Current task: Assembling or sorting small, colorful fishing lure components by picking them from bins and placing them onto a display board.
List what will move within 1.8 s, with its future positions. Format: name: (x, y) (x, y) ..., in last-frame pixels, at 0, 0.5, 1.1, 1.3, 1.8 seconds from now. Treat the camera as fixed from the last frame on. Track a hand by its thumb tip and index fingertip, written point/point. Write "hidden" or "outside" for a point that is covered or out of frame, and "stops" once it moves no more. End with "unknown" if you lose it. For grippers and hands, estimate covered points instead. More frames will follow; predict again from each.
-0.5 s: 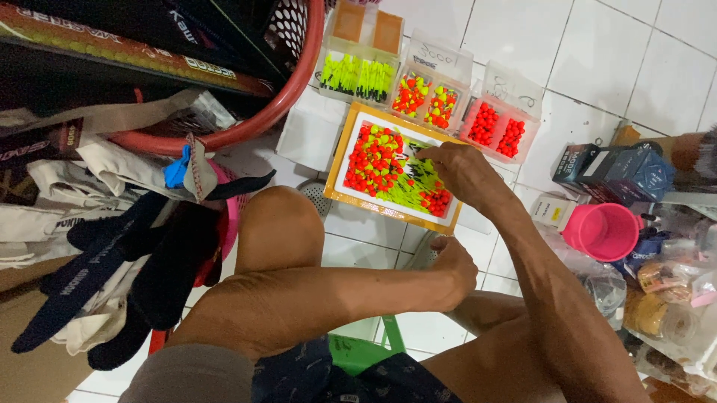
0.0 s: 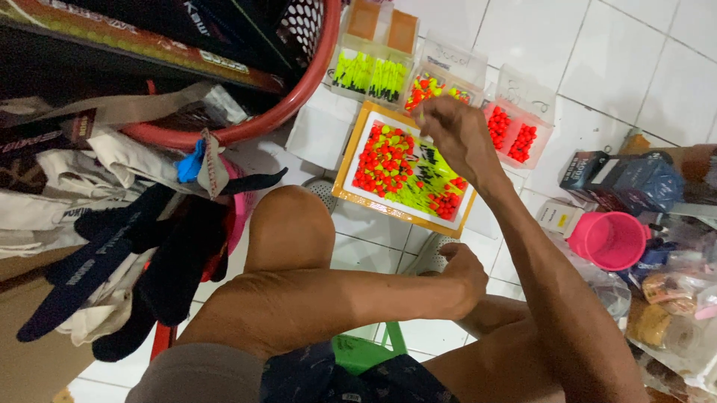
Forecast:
small yellow-green lure stem: (421, 115) (360, 63) hidden hidden hidden
left hand: (446, 288)/(458, 279) (460, 297)/(459, 281) (443, 293)/(453, 281) stops
right hand: (420, 117)/(412, 111) (358, 68)/(362, 58) (454, 161)/(451, 158) (440, 168)/(439, 160) (439, 167)/(437, 156)

